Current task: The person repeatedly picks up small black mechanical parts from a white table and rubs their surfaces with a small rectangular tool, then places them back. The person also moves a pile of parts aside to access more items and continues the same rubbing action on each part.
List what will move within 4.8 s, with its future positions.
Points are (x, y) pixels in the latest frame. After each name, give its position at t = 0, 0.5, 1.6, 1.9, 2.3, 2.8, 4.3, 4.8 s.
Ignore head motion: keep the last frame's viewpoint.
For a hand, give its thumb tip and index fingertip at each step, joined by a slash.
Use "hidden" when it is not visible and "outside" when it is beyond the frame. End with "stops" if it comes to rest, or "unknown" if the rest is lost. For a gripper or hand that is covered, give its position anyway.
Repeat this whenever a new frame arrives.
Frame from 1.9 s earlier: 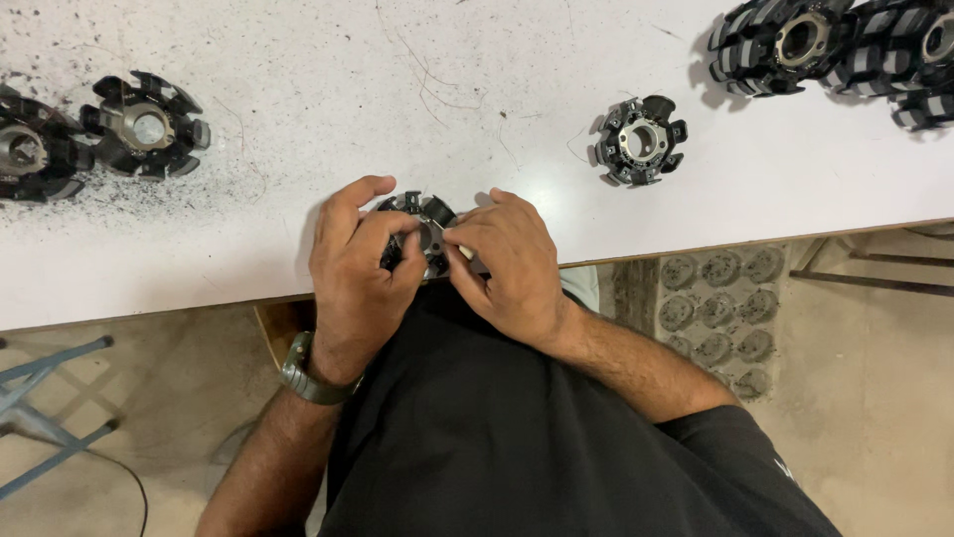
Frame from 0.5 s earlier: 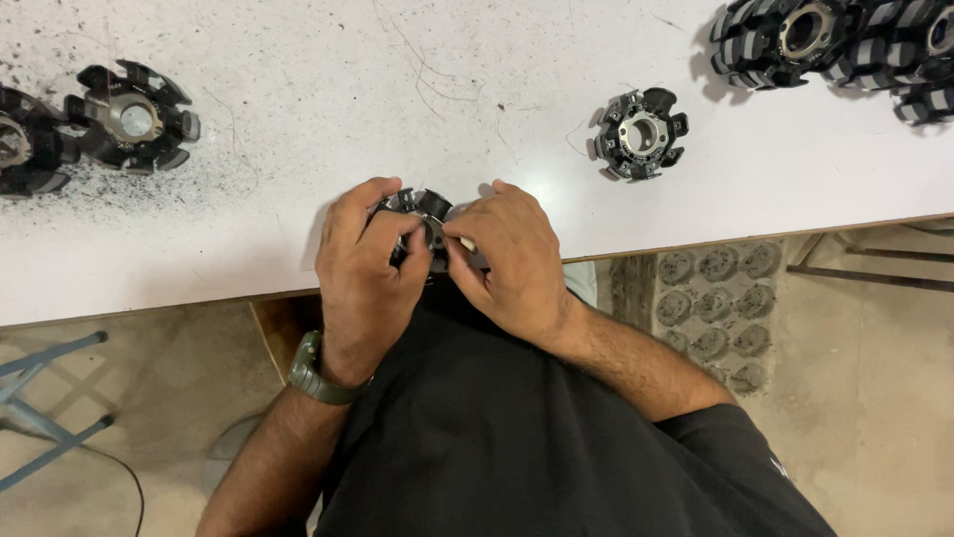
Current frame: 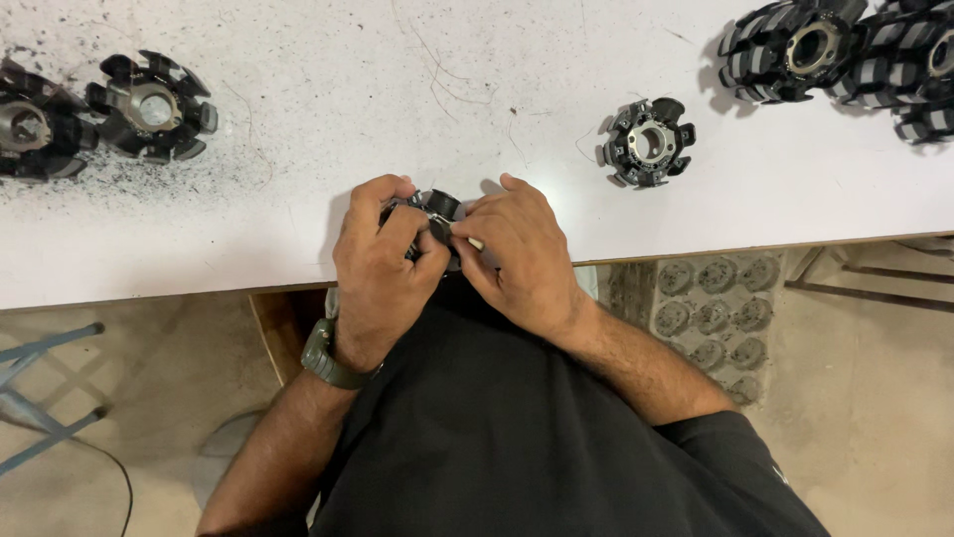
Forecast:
black stator ring with metal hub: (422, 231) (432, 232) (438, 230) (440, 230) (441, 230) (441, 229) (603, 162) (608, 171)
black stator ring with metal hub: (151, 106) (151, 106) (151, 106) (151, 106) (151, 106) (151, 106) (430, 207) (430, 222)
small cream-handled scraper blade: (473, 242) (473, 226) (476, 221) (468, 242) (470, 237) (470, 242) (573, 197) (473, 242)
left hand: (424, 232)/(423, 223) (401, 213)/(394, 199) (424, 222)/(424, 206) (415, 218)/(415, 203) (416, 221)/(415, 209) (413, 231)/(415, 217) (434, 231)/(441, 202) (429, 229)/(422, 210)
right hand: (456, 241)/(458, 227) (467, 231)/(470, 220) (459, 224)/(464, 210) (451, 244)/(456, 233) (454, 239)/(458, 226) (449, 238)/(454, 227) (561, 194)/(574, 183) (457, 241)/(460, 225)

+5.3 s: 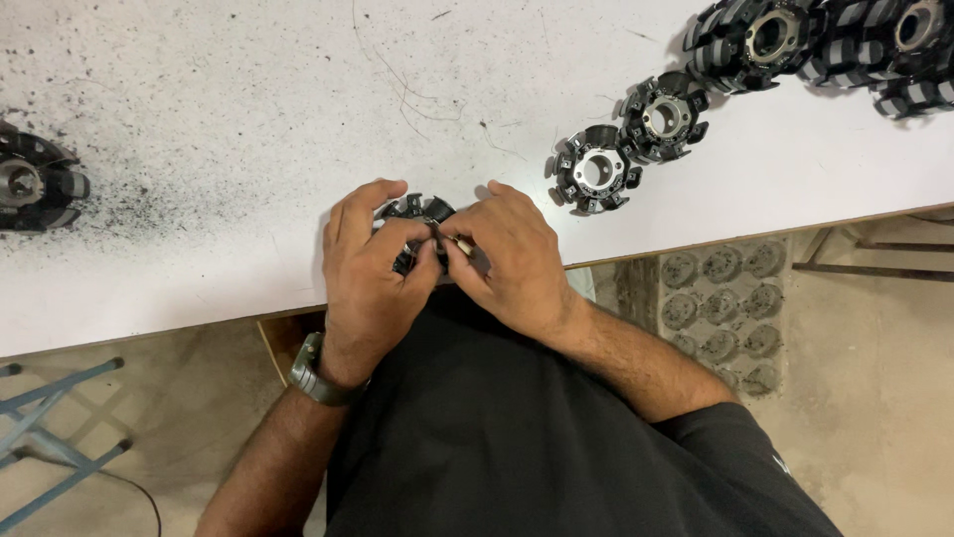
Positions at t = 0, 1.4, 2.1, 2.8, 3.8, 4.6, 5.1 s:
black stator ring with metal hub: (416, 236) (422, 236) (420, 240) (433, 243) (527, 88) stops
black stator ring with metal hub: (27, 180) (27, 180) (27, 180) (27, 180) (46, 162) (438, 244) (437, 246)
small cream-handled scraper blade: (462, 246) (475, 235) (468, 229) (467, 251) (493, 206) (493, 252) (488, 239)
left hand: (426, 244)/(423, 229) (417, 225)/(404, 198) (399, 242)/(406, 227) (403, 242)/(403, 233) (111, 159)/outside (431, 261)/(449, 239) (435, 251)/(427, 230)
right hand: (446, 244)/(449, 229) (457, 232)/(461, 221) (450, 230)/(454, 217) (450, 251)/(451, 240) (487, 208)/(491, 196) (486, 253)/(493, 240) (470, 237)/(475, 225)

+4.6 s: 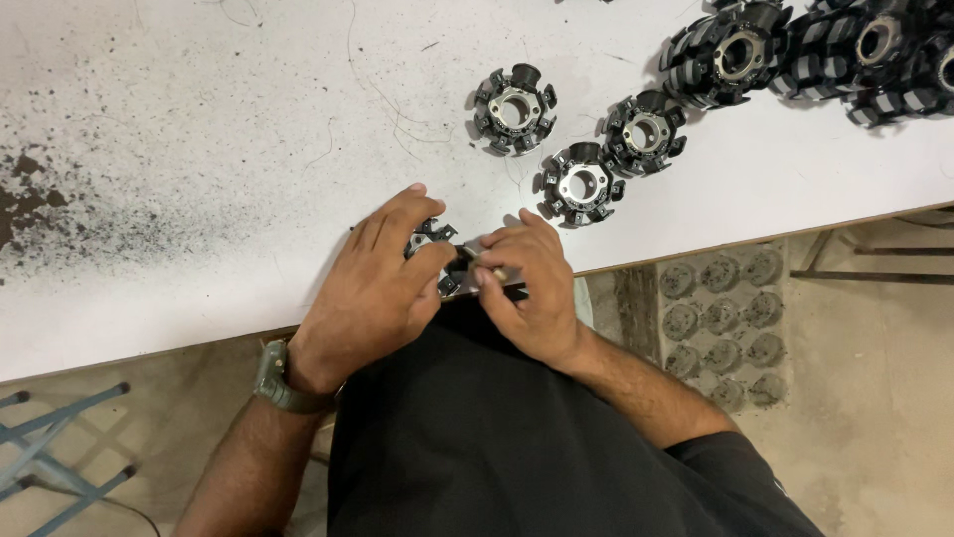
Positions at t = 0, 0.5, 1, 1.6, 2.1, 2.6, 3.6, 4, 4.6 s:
small cream-handled scraper blade: (489, 267) (484, 254) (484, 259) (477, 264) (470, 260) (457, 259) (472, 251) (473, 251) (465, 266)
left hand: (429, 277)/(445, 255) (432, 267)/(424, 248) (434, 267)/(427, 250) (428, 257)/(425, 241) (437, 251)/(428, 241) (434, 250)/(425, 246) (414, 243)/(413, 227) stops
right hand: (482, 268)/(488, 255) (466, 253)/(470, 241) (470, 259)/(475, 247) (462, 261)/(463, 249) (454, 261)/(459, 247) (454, 258)/(456, 245) (458, 254)/(461, 244) (456, 253)/(458, 243) (448, 266)/(452, 253)

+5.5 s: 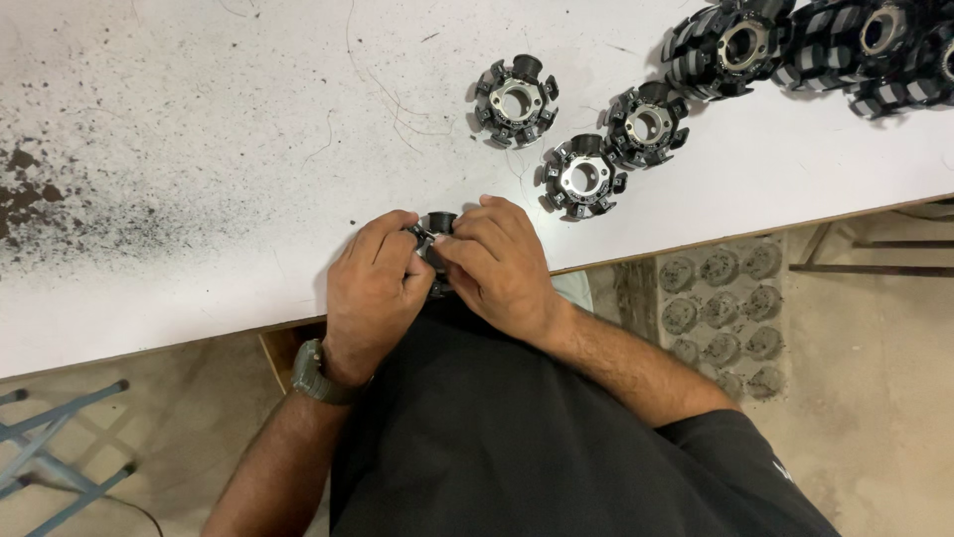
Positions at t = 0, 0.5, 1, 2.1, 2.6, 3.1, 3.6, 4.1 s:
black stator ring with metal hub: (583, 178) (583, 178) (567, 179) (814, 151) (938, 121) outside stops
black stator ring with metal hub: (432, 254) (437, 246) (475, 137) hidden hidden hidden hidden hidden
pile of stacked black stator rings: (817, 48) (817, 48) (817, 48) (888, 33) outside outside stops
small cream-handled scraper blade: (446, 251) (491, 234) (483, 239) (483, 239) (483, 239) (483, 239) hidden hidden
left hand: (410, 252)/(410, 244) (466, 282)/(429, 190) (507, 188)/(476, 73) (697, 145)/outside (809, 136)/outside (787, 183)/(824, 101) (473, 270)/(476, 237) (435, 275)/(438, 245)
right hand: (447, 257)/(444, 247) (498, 243)/(501, 230) (536, 223)/(558, 197) (712, 179)/(876, 141) (842, 122)/outside outside (542, 116)/(555, 42) outside

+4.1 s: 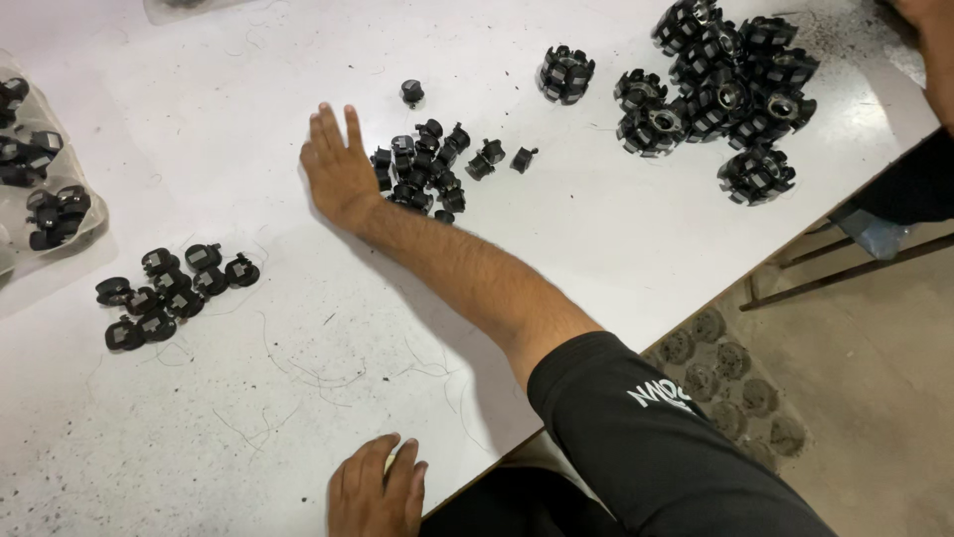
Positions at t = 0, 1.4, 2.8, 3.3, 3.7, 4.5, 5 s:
small cream-handled scraper blade: hidden hidden outside outside outside (375, 436) (360, 440)
pile of small black coils: (425, 169) (612, 171) stops
small black coil: (411, 91) (442, 157) hidden hidden hidden hidden hidden
left hand: (421, 475)/(413, 443) (416, 471)/(407, 441) outside outside outside (269, 468)/(237, 459) (18, 436)/outside
right hand: (305, 160)/(301, 124) (399, 192)/(411, 157) (281, 487)/(236, 398) (510, 361)/(543, 281) (252, 509)/(226, 392) (439, 434)/(423, 403) (370, 443)/(362, 428)

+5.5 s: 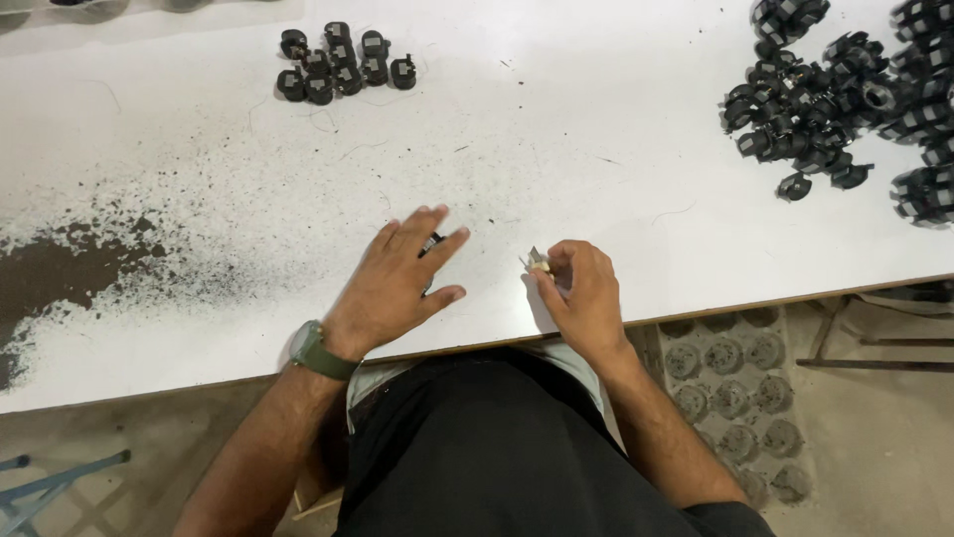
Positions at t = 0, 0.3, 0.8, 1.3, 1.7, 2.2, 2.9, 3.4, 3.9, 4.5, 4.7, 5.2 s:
small cream-handled scraper blade: (537, 263) (527, 268) (496, 274) (515, 287) (480, 292) (510, 286) (518, 279) (491, 336) (491, 337) (489, 344) (489, 344) (478, 341)
small black coil: (93, 277) (93, 277) (475, 305) (464, 305) (462, 308) (461, 308) (462, 311) stops
left hand: (462, 293)/(463, 234) (385, 301)/(350, 276) (450, 334)/(465, 291) (451, 325)/(466, 282) (457, 346)/(440, 316) (446, 352)/(422, 333) (458, 336)/(447, 320) (455, 331)/(451, 319) stops
right hand: (535, 272)/(553, 252) (531, 281)/(541, 277) (484, 334)/(490, 293) (502, 322)/(498, 298) (462, 333)/(476, 306) (499, 321)/(498, 302) (516, 299)/(523, 278) (486, 345)/(488, 335) (483, 339)/(485, 324) (480, 342)/(478, 330) (482, 344)/(480, 333) (479, 348)/(477, 341)

